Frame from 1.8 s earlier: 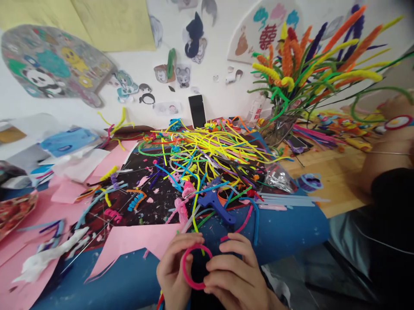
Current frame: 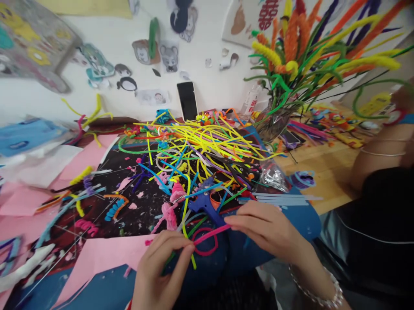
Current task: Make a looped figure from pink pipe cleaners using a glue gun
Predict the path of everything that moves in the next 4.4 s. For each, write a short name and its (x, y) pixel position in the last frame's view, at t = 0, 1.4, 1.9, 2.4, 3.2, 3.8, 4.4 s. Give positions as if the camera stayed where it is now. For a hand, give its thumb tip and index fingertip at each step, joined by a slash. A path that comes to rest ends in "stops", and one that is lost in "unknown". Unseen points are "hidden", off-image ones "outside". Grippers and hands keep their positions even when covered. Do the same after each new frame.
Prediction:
longer pink pipe cleaner piece: (212, 233) (206, 222) hidden hidden (204, 221) (199, 220) (208, 231)
left hand: (191, 245)/(193, 250) (175, 241)/(178, 241) unknown
right hand: (238, 225)/(226, 223) (260, 181)/(257, 181) (261, 191)/(258, 192) (228, 256)/(234, 253) (228, 258)/(230, 248) (217, 225)/(205, 218) (223, 225)/(216, 227)

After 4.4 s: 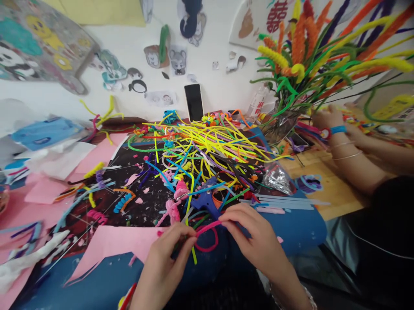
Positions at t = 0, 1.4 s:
left hand: (191, 233)/(195, 238) (198, 241)/(198, 231)

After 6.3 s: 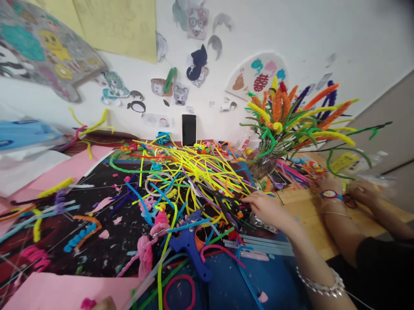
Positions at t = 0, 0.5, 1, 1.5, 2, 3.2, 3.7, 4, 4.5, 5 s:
short pink pipe cleaner piece: hidden hidden (217, 217) (199, 271) (185, 288) (179, 287) (181, 287) (181, 290) outside (187, 296)
right hand: (252, 203)/(241, 202) (250, 197)/(250, 203) (226, 217)/(226, 219) (218, 277)/(207, 271) (201, 287)/(191, 280) (191, 287)/(187, 290) (192, 285)/(189, 290) (193, 289)/(192, 294) (191, 309)/outside (197, 295)/(192, 297)

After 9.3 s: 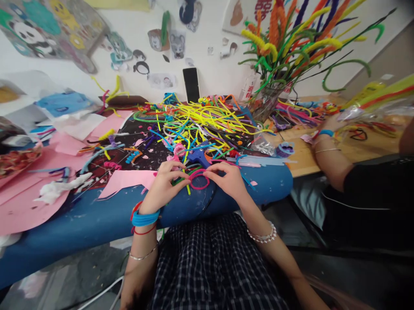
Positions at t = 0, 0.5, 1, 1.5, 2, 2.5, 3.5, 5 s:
short pink pipe cleaner piece: (197, 172) (197, 174) (197, 174) (198, 175) (198, 176) (194, 187) (198, 183) (204, 168)
left hand: (191, 180)/(191, 180) (191, 180)/(191, 180) (191, 181)/(191, 181) (192, 182)/(192, 182) (192, 184)/(192, 184) (200, 192)/(198, 201) (197, 179)/(193, 194) (198, 175)/(199, 173)
right hand: (205, 172)/(205, 174) (205, 173)/(205, 173) (205, 173)/(205, 174) (205, 173)/(205, 174) (205, 173)/(205, 173) (201, 184)/(194, 182) (203, 180)/(196, 177) (210, 168)/(206, 166)

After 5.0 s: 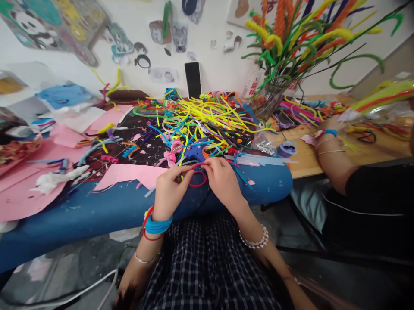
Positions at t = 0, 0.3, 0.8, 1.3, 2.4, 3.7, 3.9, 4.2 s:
short pink pipe cleaner piece: (199, 164) (196, 170) (199, 174) (197, 168) (195, 172) (195, 176) (199, 176) (221, 170)
left hand: (193, 172)/(195, 169) (195, 178)/(194, 178) (193, 179)/(193, 179) (192, 174)/(192, 174) (189, 178)/(189, 180) (187, 180)/(189, 182) (191, 186)/(191, 176) (195, 190)/(197, 187)
right hand: (205, 165)/(202, 163) (205, 166)/(197, 166) (206, 168)/(202, 167) (203, 168)/(202, 169) (202, 171)/(201, 173) (204, 171)/(200, 172) (209, 170)/(204, 169) (221, 162)/(218, 164)

